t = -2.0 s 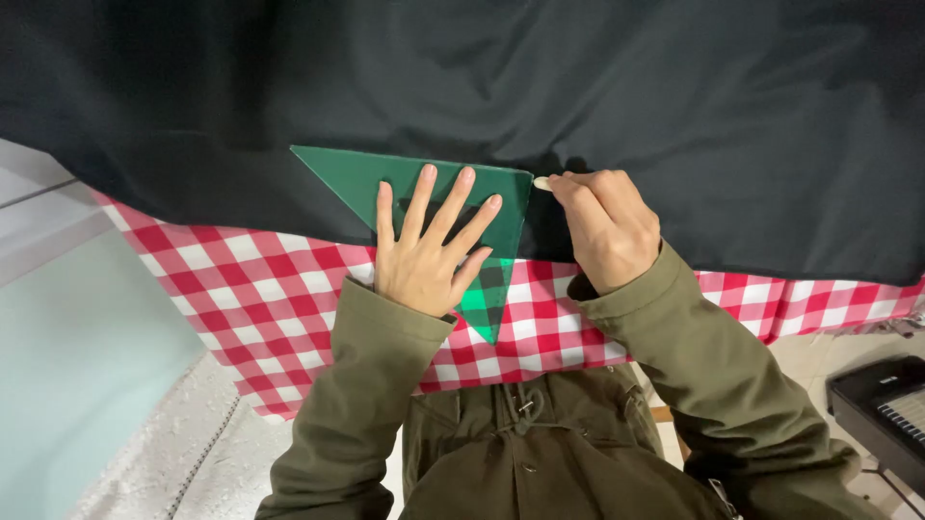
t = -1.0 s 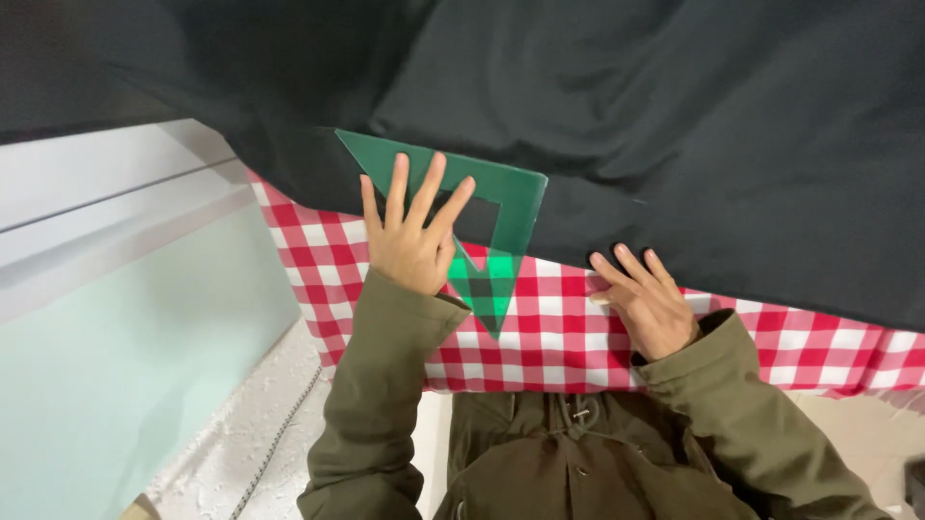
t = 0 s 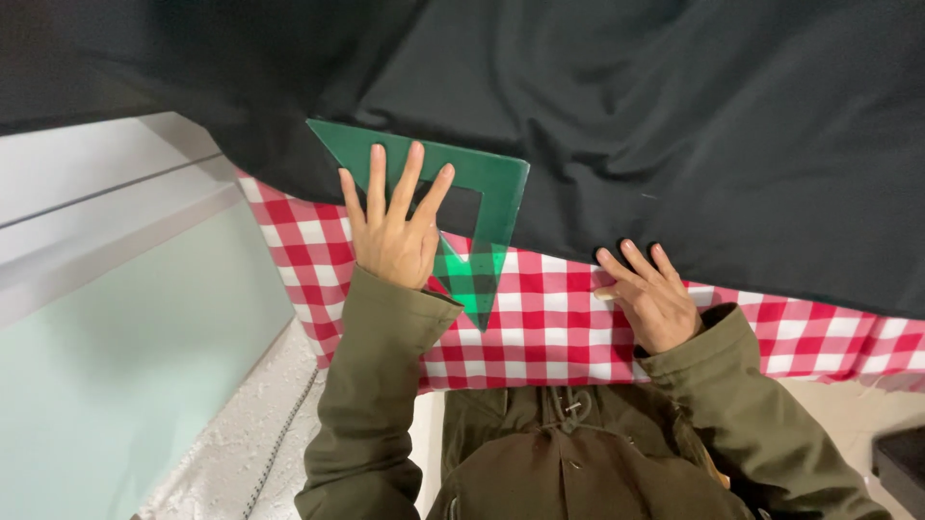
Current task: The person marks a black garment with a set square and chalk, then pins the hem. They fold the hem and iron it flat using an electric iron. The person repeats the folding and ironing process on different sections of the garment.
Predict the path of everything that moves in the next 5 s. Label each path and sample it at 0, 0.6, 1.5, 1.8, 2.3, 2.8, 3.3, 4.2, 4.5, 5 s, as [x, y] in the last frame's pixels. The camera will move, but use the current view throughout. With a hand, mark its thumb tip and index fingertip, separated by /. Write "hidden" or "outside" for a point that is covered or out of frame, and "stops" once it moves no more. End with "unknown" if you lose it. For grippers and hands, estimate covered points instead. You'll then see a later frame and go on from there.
green triangular set square: [439, 204] [437, 203] [437, 205] [439, 204] [440, 211] [441, 210] [442, 208] [450, 220] [458, 239] [536, 272]
white tailor's chalk: [604, 295] [609, 298] [608, 299] [608, 300] [546, 185] [549, 185] [547, 185] [519, 341] [515, 326] [577, 340]
left hand: [425, 211]/[448, 169] [425, 207]/[447, 169] [422, 207]/[447, 171] [422, 209]/[447, 170] [424, 216]/[450, 176] [424, 218]/[452, 175] [425, 215]/[454, 173] [431, 224]/[458, 183] [448, 246]/[472, 202] [545, 312]/[549, 260]
right hand: [613, 293]/[618, 284] [620, 298]/[614, 292] [615, 298]/[613, 291] [618, 298]/[618, 290] [544, 187]/[550, 179] [549, 185]/[555, 179] [551, 184]/[549, 176] [525, 347]/[518, 340] [519, 333]/[517, 328] [580, 346]/[576, 340]

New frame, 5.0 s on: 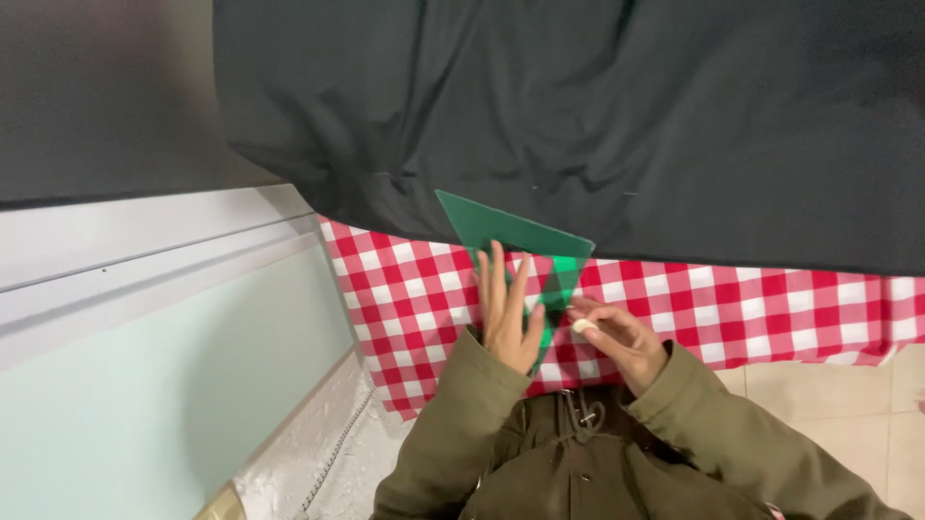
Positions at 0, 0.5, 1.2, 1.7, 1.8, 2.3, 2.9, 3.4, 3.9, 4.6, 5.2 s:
green triangular set square: [520, 269] [574, 251] [613, 257] [586, 263] [587, 263] [589, 258] [579, 259] stops
white tailor's chalk: [584, 326] [614, 318] [653, 300] [628, 309] [629, 315] [657, 340] [644, 347] stops
left hand: [539, 303]/[525, 256] [565, 330]/[543, 276] [627, 296]/[653, 254] [607, 297]/[623, 250] [603, 297]/[622, 253] [604, 292]/[620, 249] stops
right hand: [588, 332]/[583, 327] [617, 327]/[614, 315] [654, 309]/[652, 299] [632, 315]/[628, 305] [635, 319]/[630, 308] [660, 347]/[655, 337] [638, 349]/[641, 340] stops

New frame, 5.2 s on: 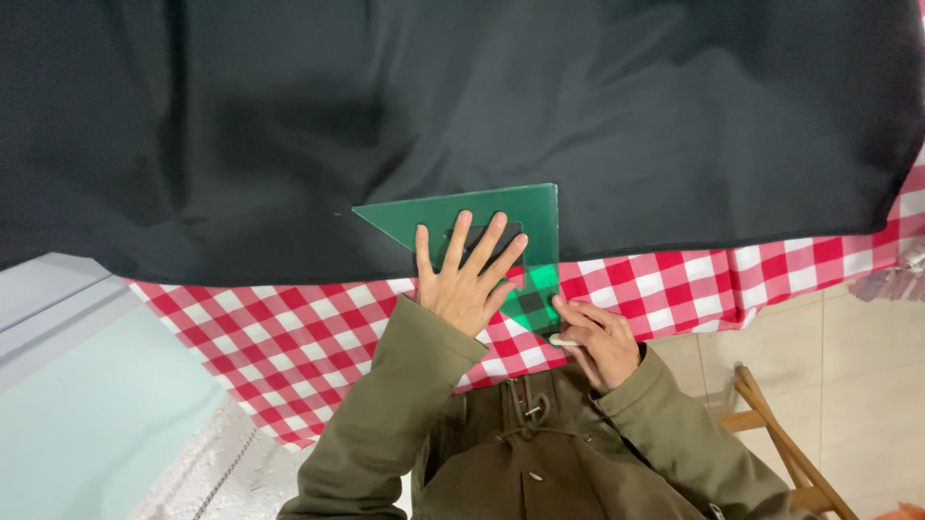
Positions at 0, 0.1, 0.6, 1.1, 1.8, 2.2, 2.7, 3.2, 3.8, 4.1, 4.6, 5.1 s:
green triangular set square: [491, 247] [491, 246] [489, 251] [490, 247] [490, 249] [550, 247] [608, 241] stops
white tailor's chalk: [564, 341] [568, 342] [573, 190] [570, 191] [578, 190] [710, 282] stops
left hand: [514, 284]/[523, 237] [515, 284]/[524, 236] [512, 288]/[522, 240] [515, 285]/[524, 238] [513, 286]/[524, 239] [571, 288]/[585, 238] [624, 283]/[650, 233] [626, 281]/[654, 235] stops
right hand: [563, 340]/[562, 333] [567, 344]/[566, 336] [581, 192]/[578, 181] [584, 195]/[575, 183] [600, 198]/[586, 181] [717, 283]/[728, 275] [715, 290]/[726, 281] stops

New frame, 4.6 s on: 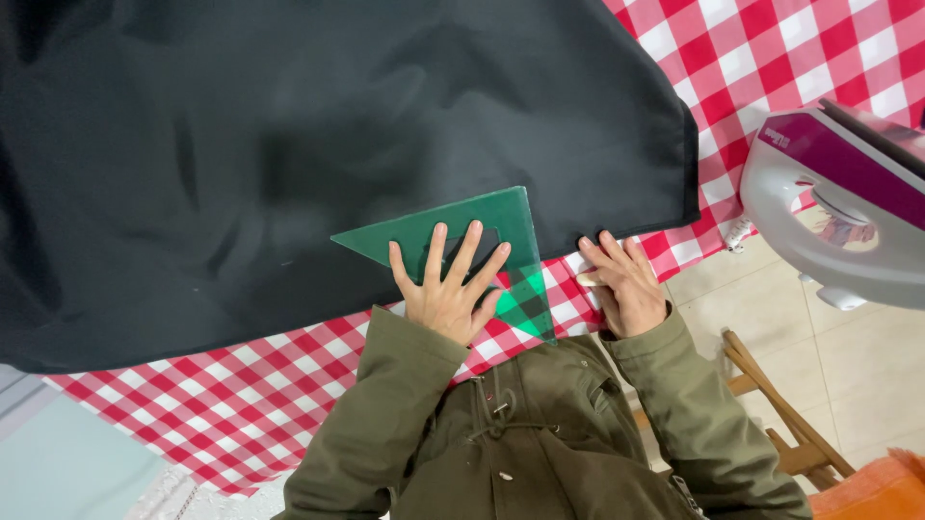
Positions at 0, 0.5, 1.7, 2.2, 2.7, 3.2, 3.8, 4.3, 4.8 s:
green triangular set square: [471, 256] [471, 256] [468, 258] [467, 259] [510, 244] [551, 229] [573, 243] stops
white tailor's chalk: [590, 280] [588, 279] [531, 193] [531, 192] [623, 311] [620, 312] [640, 311] [638, 309] [613, 261]
left hand: [499, 290]/[506, 248] [498, 290]/[505, 248] [495, 293]/[501, 248] [495, 291]/[501, 249] [535, 284]/[543, 231] [585, 266]/[596, 215] [596, 277]/[607, 226] stops
right hand: [596, 281]/[591, 273] [596, 279]/[590, 272] [542, 198]/[535, 185] [548, 198]/[540, 181] [626, 317]/[626, 303] [623, 324]/[627, 311] [641, 315]/[648, 305] [640, 310]/[649, 301] [626, 274]/[631, 254]

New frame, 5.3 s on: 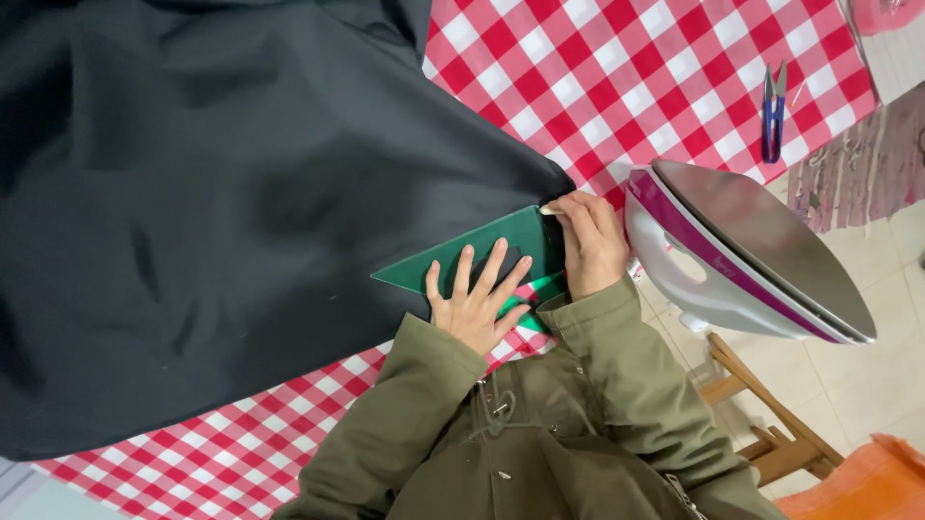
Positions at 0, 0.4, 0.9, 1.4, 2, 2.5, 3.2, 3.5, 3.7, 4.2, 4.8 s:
green triangular set square: [500, 274] [502, 275] [505, 277] [506, 271] [524, 310] outside outside outside stops
white tailor's chalk: [549, 211] [550, 208] [543, 241] [613, 357] outside hidden outside outside outside stops
black garment: [234, 192] [234, 192] [234, 192] [234, 192] [234, 192] [234, 192] [234, 192] [234, 192] [234, 192] [234, 192] [196, 94]
left hand: [526, 301]/[526, 258] [529, 300]/[528, 258] [532, 304]/[531, 262] [540, 310]/[544, 268] [501, 409]/[466, 338] [426, 344]/[362, 299] [429, 359]/[371, 359] [470, 339]/[437, 326] [461, 333]/[427, 314] [402, 290]/[397, 268] [300, 280]/[312, 246]
right hand: [559, 215]/[557, 204] [564, 211]/[560, 197] [562, 245]/[552, 230] [595, 340]/[597, 328] [642, 450]/[641, 435] outside outside outside outside [806, 90]/[796, 86] [779, 269]/[763, 257]

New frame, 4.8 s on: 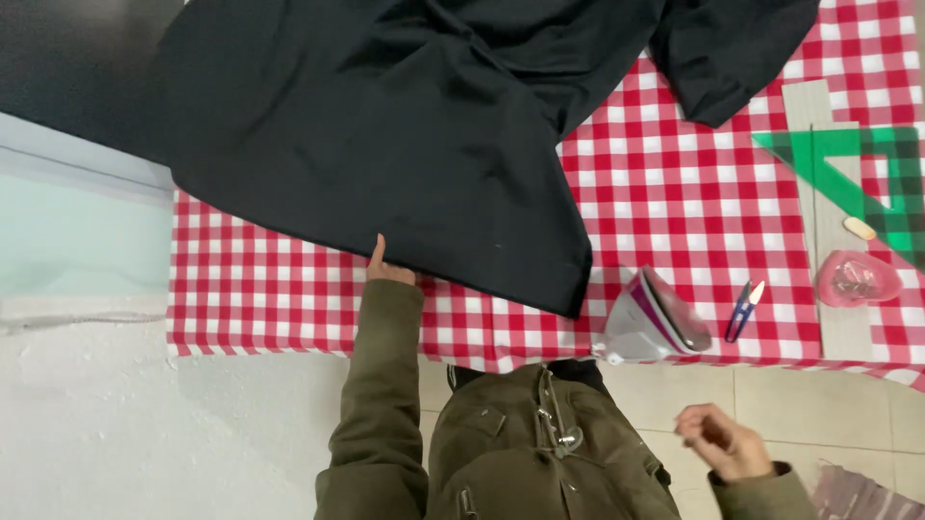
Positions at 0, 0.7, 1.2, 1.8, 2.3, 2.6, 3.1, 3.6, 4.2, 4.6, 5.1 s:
black garment: [419, 116] [356, 89] [343, 83] [345, 80] [347, 82] [353, 86] [346, 82] [349, 81] [338, 77] [348, 63] [393, 66]
small sewing pin: hidden hidden [366, 175] [367, 181] [372, 183] [374, 185] [367, 185] [366, 183] [340, 175] stops
left hand: [380, 234]/[399, 227] [418, 231]/[437, 249] [404, 225]/[423, 232] [403, 227]/[419, 231] [413, 270]/[415, 235] [411, 246]/[425, 272] [398, 231]/[420, 243] [411, 239]/[421, 265] [317, 200]/[349, 194] [258, 168]/[287, 166] [272, 219]/[288, 243]
right hand: [688, 436]/[681, 420] [430, 218]/[431, 214] [427, 214]/[427, 209] [423, 220]/[423, 216] [429, 224]/[429, 220] [429, 223]/[429, 220] [424, 223]/[426, 220] [424, 223]/[426, 219] [525, 294]/[522, 269] [486, 322]/[477, 303] [775, 376]/[794, 380]

